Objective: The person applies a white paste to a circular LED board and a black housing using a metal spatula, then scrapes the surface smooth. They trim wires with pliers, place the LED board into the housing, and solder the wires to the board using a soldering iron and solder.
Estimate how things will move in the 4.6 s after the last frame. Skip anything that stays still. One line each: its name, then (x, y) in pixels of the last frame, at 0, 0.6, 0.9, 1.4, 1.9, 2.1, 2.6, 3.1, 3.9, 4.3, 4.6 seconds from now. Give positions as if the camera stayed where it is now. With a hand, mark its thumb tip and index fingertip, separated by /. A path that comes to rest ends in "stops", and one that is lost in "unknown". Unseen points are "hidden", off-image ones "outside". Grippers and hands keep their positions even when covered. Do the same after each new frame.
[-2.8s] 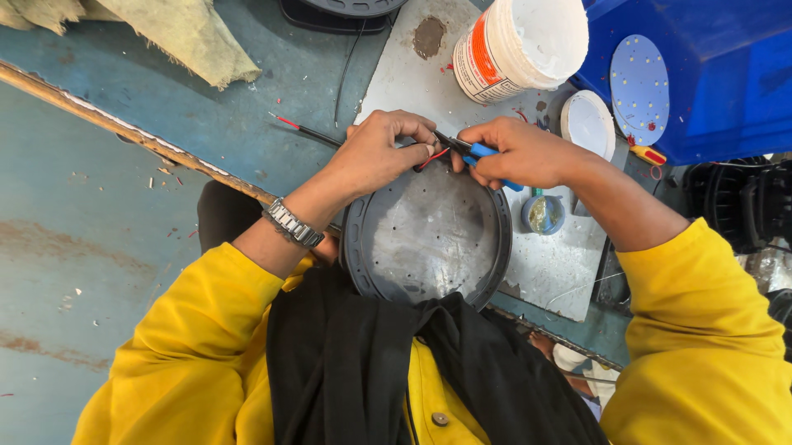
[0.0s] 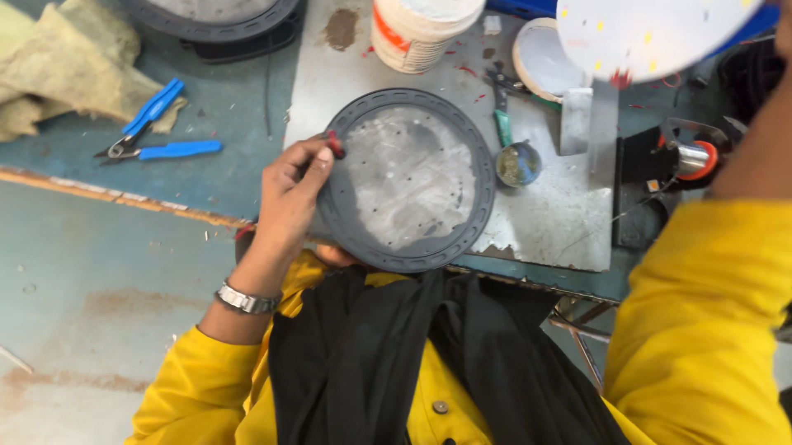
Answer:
round white LED board: (650, 25) (473, 149) (466, 153) (453, 138) (449, 119) (435, 122) (437, 124) (435, 125) (436, 130) (432, 127) (431, 126)
black cable with red wires: (334, 146) (352, 140) (349, 137) (355, 142) (350, 138) (350, 132) (358, 137) stops
left hand: (328, 152)/(337, 153) (344, 156)/(356, 144) (336, 151)/(356, 139) (346, 149)/(367, 148) (362, 175)/(355, 131) (369, 182)/(347, 127) (353, 150)/(359, 137) (359, 153)/(359, 144) stops
right hand: (716, 9)/outside (543, 146)/(551, 114) (534, 156)/(543, 127) (524, 151)/(529, 124) (488, 172)/(495, 132) (482, 174)/(482, 139) (480, 176)/(480, 143) (476, 178)/(476, 144) (474, 182)/(476, 145) (469, 179)/(472, 136) (464, 180)/(474, 134)

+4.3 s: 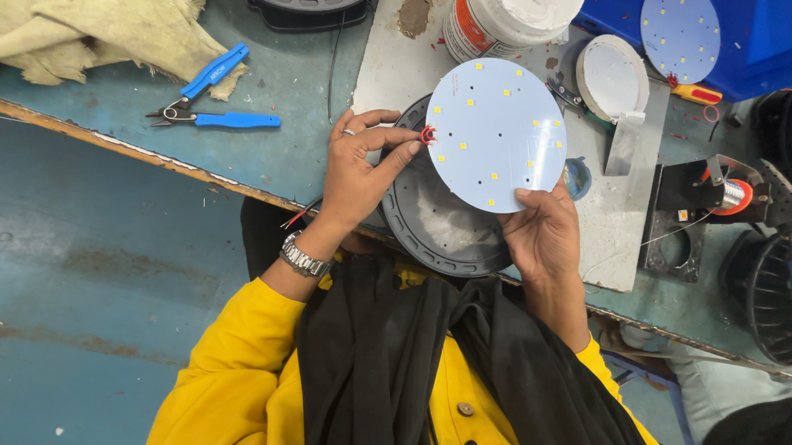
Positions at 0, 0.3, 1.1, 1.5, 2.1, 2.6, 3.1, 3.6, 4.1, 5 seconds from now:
round white LED board: (496, 135) (495, 133) (482, 140) (465, 184) (454, 180) (459, 183) stops
black cable with red wires: (422, 137) (417, 136) (404, 144) (402, 143) (394, 136) (394, 150) (400, 157) (393, 161) stops
left hand: (417, 150)/(417, 143) (414, 150)/(414, 143) (385, 159)/(393, 131) (391, 153)/(397, 130) (373, 156)/(387, 135) (380, 161)/(387, 137) (395, 148)/(401, 139) (382, 148)/(392, 149) (392, 156)/(384, 148) (395, 166)/(392, 160)
right hand: (523, 191)/(529, 147) (517, 192)/(530, 146) (496, 199)/(542, 136) (529, 221)/(531, 228) (446, 219)/(457, 164) (454, 217)/(458, 163) (466, 223)/(463, 177) (432, 222)/(431, 163) (430, 225)/(430, 167) (452, 216)/(454, 172)

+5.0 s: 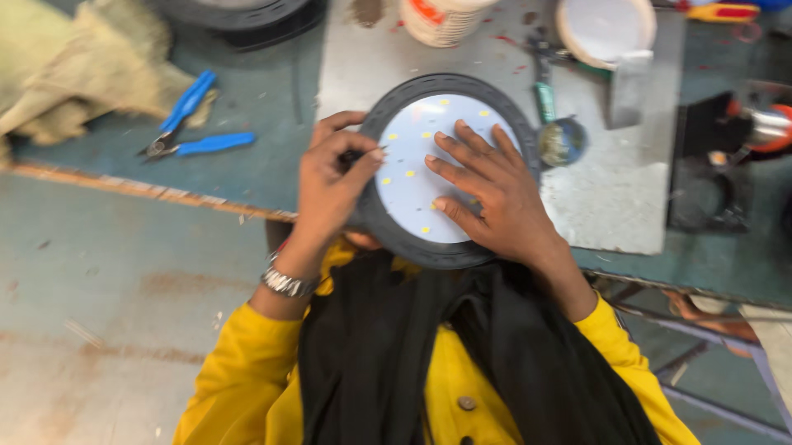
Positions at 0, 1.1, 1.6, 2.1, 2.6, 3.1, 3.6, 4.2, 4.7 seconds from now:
small blue cup of flux: (561, 142) (467, 147) (417, 141) (408, 145) (404, 149) (409, 148) (529, 116) (596, 147) (591, 147)
right hand: (445, 200)/(439, 154) (463, 182)/(549, 94) (427, 172)/(460, 89) (423, 175)/(447, 98) (420, 177)/(442, 102) (426, 176)/(452, 100) (514, 151)/(623, 83) (573, 173)/(681, 129) (569, 174)/(668, 126)

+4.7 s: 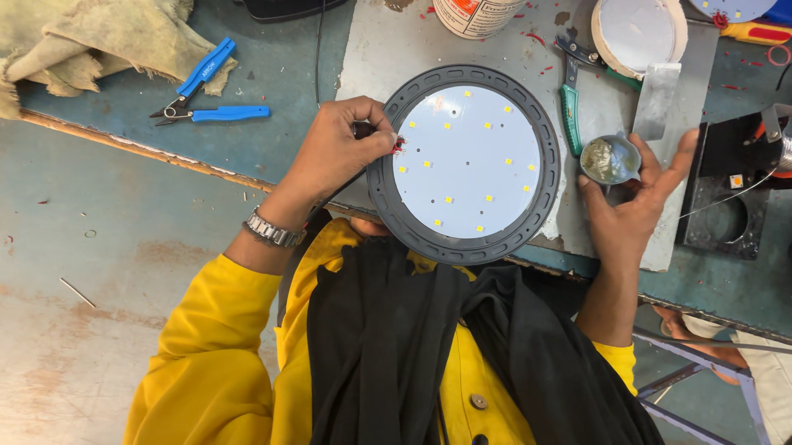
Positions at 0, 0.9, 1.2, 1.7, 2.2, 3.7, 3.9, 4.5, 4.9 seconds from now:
black cable with red wires: (397, 145) (367, 146) (351, 145) (341, 144) (339, 145) (355, 148) (356, 148) (357, 149) (363, 150)
small blue cup of flux: (610, 161) (594, 160) stops
blue-handled soldering iron: hidden outside outside outside (644, 274) (696, 322) (695, 318) (686, 305) (686, 288)
left hand: (392, 138)/(390, 139) (361, 145)/(361, 140) (346, 141)/(344, 134) (333, 136)/(337, 132) (330, 138)/(333, 133) (350, 138)/(347, 136) (348, 140)/(349, 134) (349, 142)/(349, 137) (357, 142)/(358, 137)
right hand: (582, 184)/(689, 148) outside outside outside (590, 271)/(636, 256) (707, 310)/(693, 306) (705, 305)/(688, 302) (696, 293)/(682, 291) (707, 283)/(686, 279)

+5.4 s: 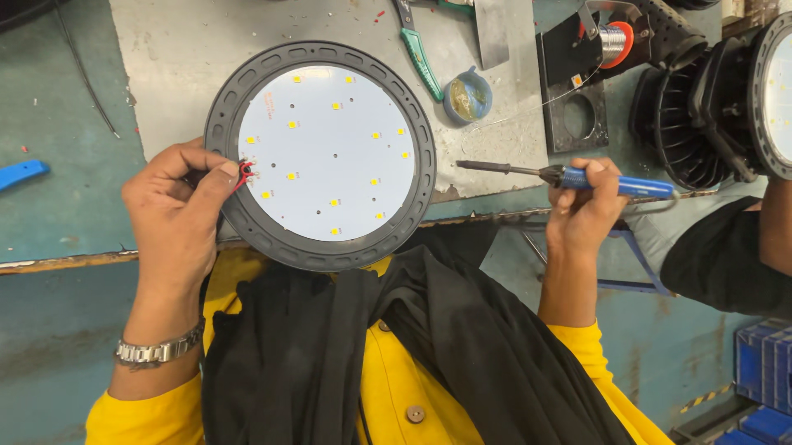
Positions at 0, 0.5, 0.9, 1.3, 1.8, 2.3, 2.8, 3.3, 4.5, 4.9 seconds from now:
blue-handled soldering iron: (582, 179) (580, 191) (583, 197) (580, 202) (578, 209) (578, 209) (580, 203) (591, 180) (586, 179) (585, 172)
right hand: (596, 166)/(581, 171) (579, 177)/(572, 181) (578, 184)/(577, 186) (572, 189)/(572, 191) (570, 195)/(570, 194) (568, 195)/(566, 194) (574, 189)/(570, 192) (602, 167)/(592, 172) (599, 167)/(588, 172) (612, 157)/(597, 164)

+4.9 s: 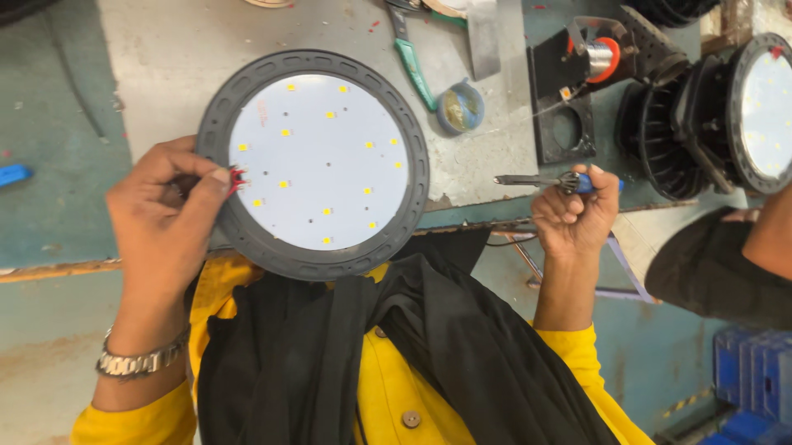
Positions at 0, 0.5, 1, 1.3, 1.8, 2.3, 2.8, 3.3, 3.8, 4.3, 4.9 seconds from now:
black cable with red wires: (235, 179) (250, 167) (253, 166) (254, 163) (255, 162) (256, 164) (255, 163) (253, 164) (245, 172) (241, 165) (250, 163)
blue-handled soldering iron: (572, 183) (503, 119) (450, 124) (434, 126) (421, 129) (419, 134) (423, 133) (418, 135) (471, 141) (448, 145) (406, 154)
left hand: (221, 173)/(220, 170) (242, 163)/(238, 163) (249, 166)/(242, 164) (250, 163)/(241, 162) (252, 161)/(238, 163) (251, 161)/(236, 165) (250, 165)/(234, 167) (248, 165)/(236, 169) (194, 180)/(210, 165) (230, 175)/(225, 152) (259, 194)/(250, 178)
right hand: (597, 169)/(583, 175) (532, 102)/(511, 124) (467, 106)/(453, 117) (445, 108)/(432, 117) (430, 110)/(417, 120) (426, 114)/(414, 125) (430, 116)/(421, 123) (425, 117)/(416, 128) (493, 131)/(481, 128) (469, 140)/(448, 130) (421, 177)/(404, 133)

